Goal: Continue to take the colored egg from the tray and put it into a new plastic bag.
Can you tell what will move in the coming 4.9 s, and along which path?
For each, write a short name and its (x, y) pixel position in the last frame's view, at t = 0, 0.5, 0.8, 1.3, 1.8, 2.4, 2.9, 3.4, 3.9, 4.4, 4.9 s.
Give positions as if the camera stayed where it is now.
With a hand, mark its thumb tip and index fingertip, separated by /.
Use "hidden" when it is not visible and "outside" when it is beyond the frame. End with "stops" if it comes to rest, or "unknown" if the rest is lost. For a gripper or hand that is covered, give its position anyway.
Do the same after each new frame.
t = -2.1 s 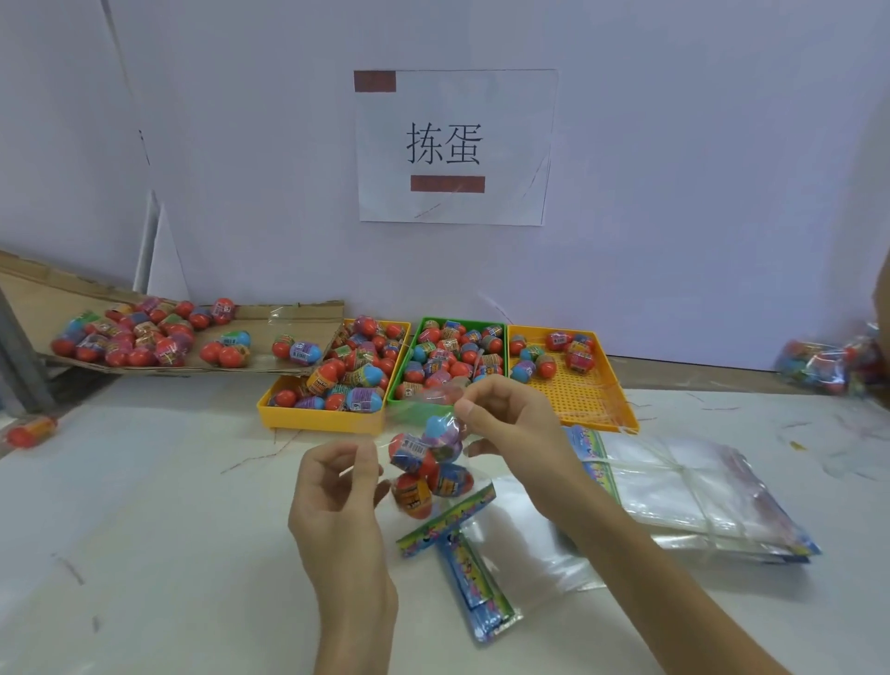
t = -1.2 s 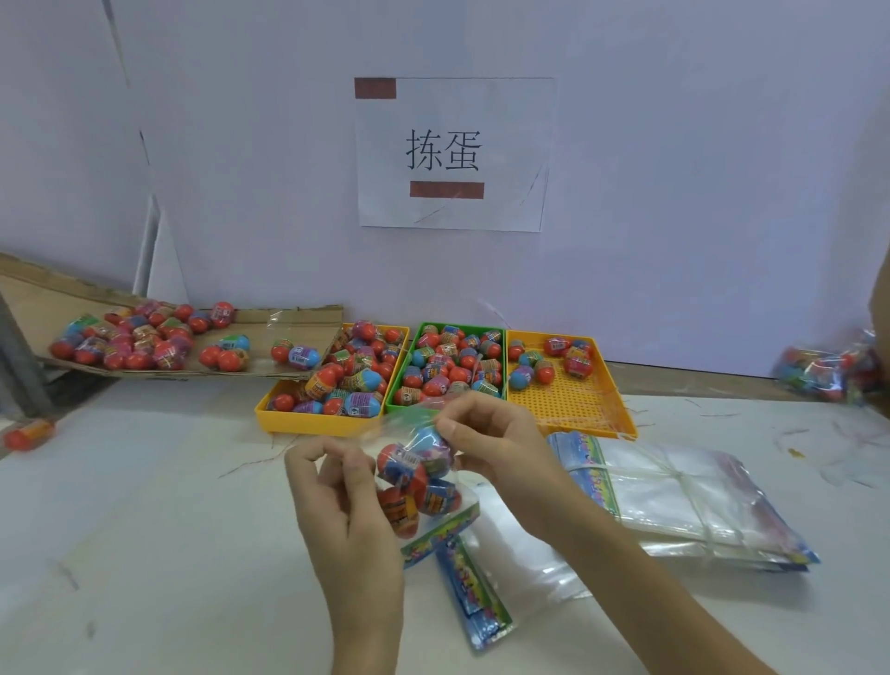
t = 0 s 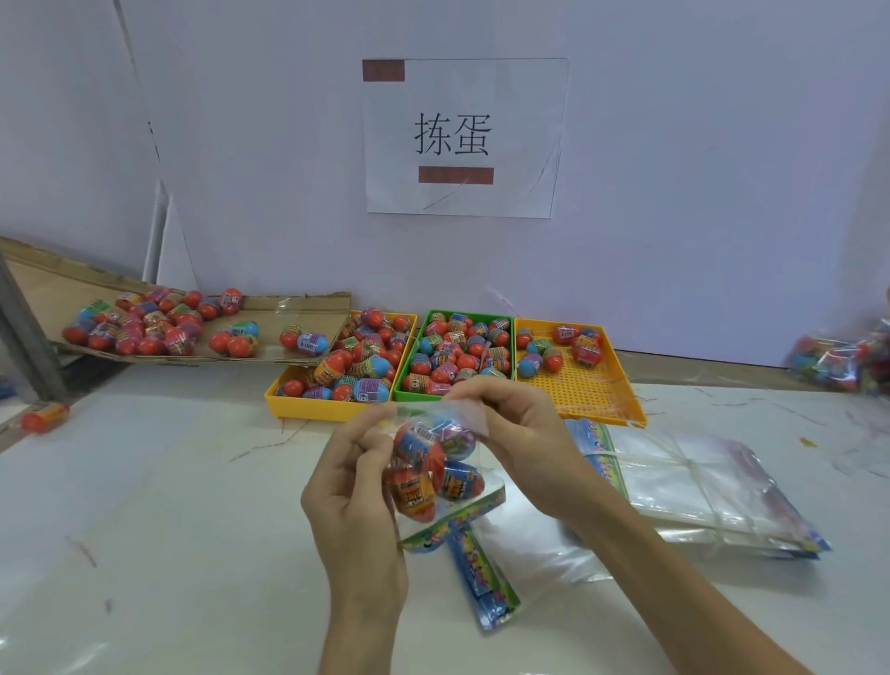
clear plastic bag of colored toy eggs: (439, 473) (421, 499) (416, 505) (411, 515) (411, 516) (406, 517) (388, 518) (381, 526) (381, 521) (376, 517) (415, 462)
left hand: (375, 430)/(398, 411) (373, 458)/(376, 463) (368, 464)/(360, 477) (362, 466)/(357, 489) (363, 469)/(355, 498) (355, 472)/(352, 494) (340, 477)/(343, 492) (348, 478)/(346, 483) (335, 484)/(336, 500) (309, 486)/(320, 498) (366, 444)/(361, 446)
right hand: (455, 404)/(441, 400) (450, 424)/(429, 424) (445, 440)/(437, 451) (448, 462)/(446, 473) (443, 468)/(450, 477) (402, 464)/(439, 457) (412, 477)/(411, 466) (398, 479)/(403, 475) (406, 465)/(404, 472) (392, 470)/(396, 471) (416, 431)/(407, 414)

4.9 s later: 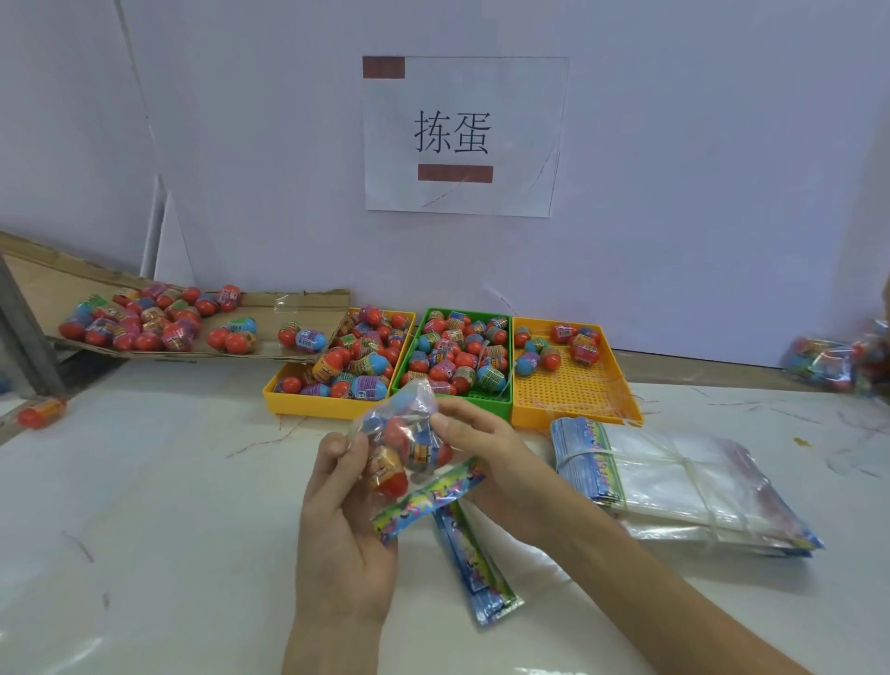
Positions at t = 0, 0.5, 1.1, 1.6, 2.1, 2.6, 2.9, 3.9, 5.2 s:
clear plastic bag of colored toy eggs: (413, 459) (417, 433) (415, 436) (429, 454) (451, 427) (416, 440) (415, 441) (423, 446) (385, 440)
left hand: (364, 441)/(359, 442) (380, 430)/(387, 402) (400, 437)/(407, 446) (407, 436)/(428, 445) (431, 437)/(404, 409) (416, 438)/(409, 418) (410, 437)/(401, 418) (432, 441)/(413, 407) (377, 426)/(359, 414)
right hand: (414, 428)/(405, 411) (446, 410)/(415, 396) (413, 421)/(421, 360) (425, 418)/(409, 392) (457, 393)/(417, 414) (449, 405)/(447, 418) (455, 401)/(451, 414) (456, 402)/(453, 402) (444, 422)/(448, 432)

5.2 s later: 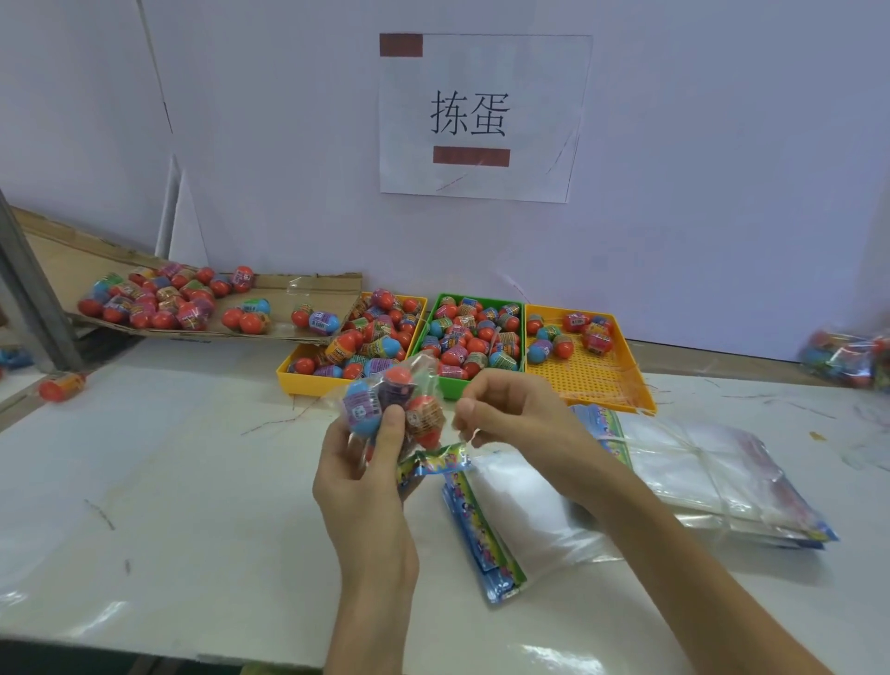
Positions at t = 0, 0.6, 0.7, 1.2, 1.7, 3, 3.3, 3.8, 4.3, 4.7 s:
clear plastic bag of colored toy eggs: (399, 420) (415, 429) (414, 430) (471, 452) (449, 435) (447, 452) (425, 451) (451, 474) (442, 411) (429, 382)
left hand: (392, 407)/(374, 395) (417, 418)/(398, 398) (418, 420)/(388, 400) (507, 453)/(480, 411) (469, 431)/(455, 394) (445, 424)/(443, 399) (426, 421)/(413, 406) (421, 418)/(423, 416) (405, 414)/(397, 403) (352, 405)/(368, 393)
right hand: (457, 405)/(461, 415) (443, 393)/(454, 432) (448, 395)/(470, 435) (473, 384)/(465, 392) (494, 380)/(476, 379) (478, 371)/(468, 389) (454, 390)/(437, 396) (455, 402)/(441, 386) (461, 383)/(459, 400) (461, 394)/(449, 384)

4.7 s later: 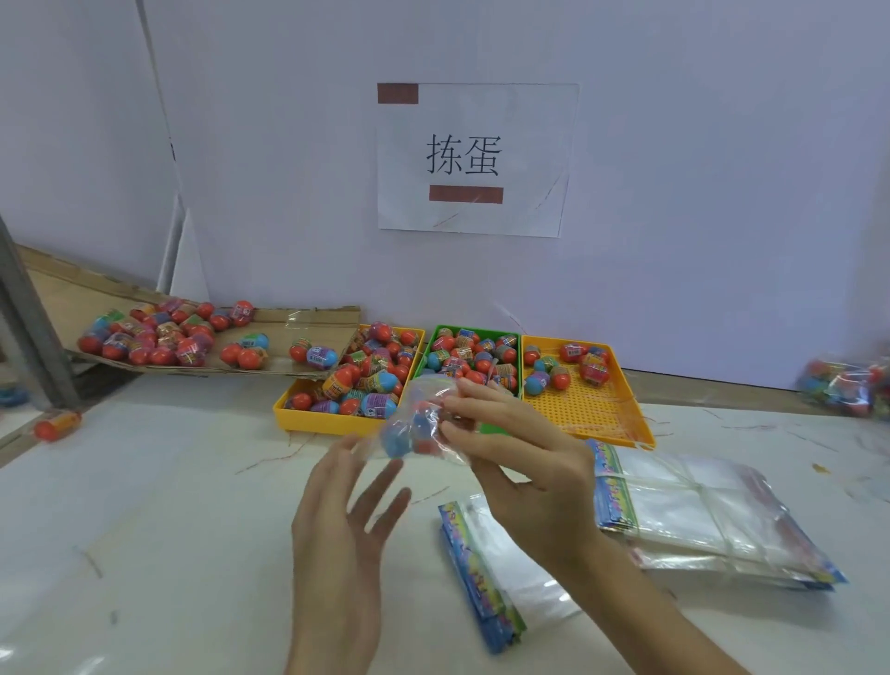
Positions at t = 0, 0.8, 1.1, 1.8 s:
clear plastic bag of colored toy eggs: (424, 422) (409, 435) (427, 440) (429, 458)
left hand: (347, 445)/(363, 432) (419, 465)/(407, 441) (431, 467)/(433, 441) (421, 468)/(407, 443)
right hand: (456, 433)/(444, 424) (417, 470)/(425, 422) (424, 477)/(426, 429) (440, 457)/(439, 423)

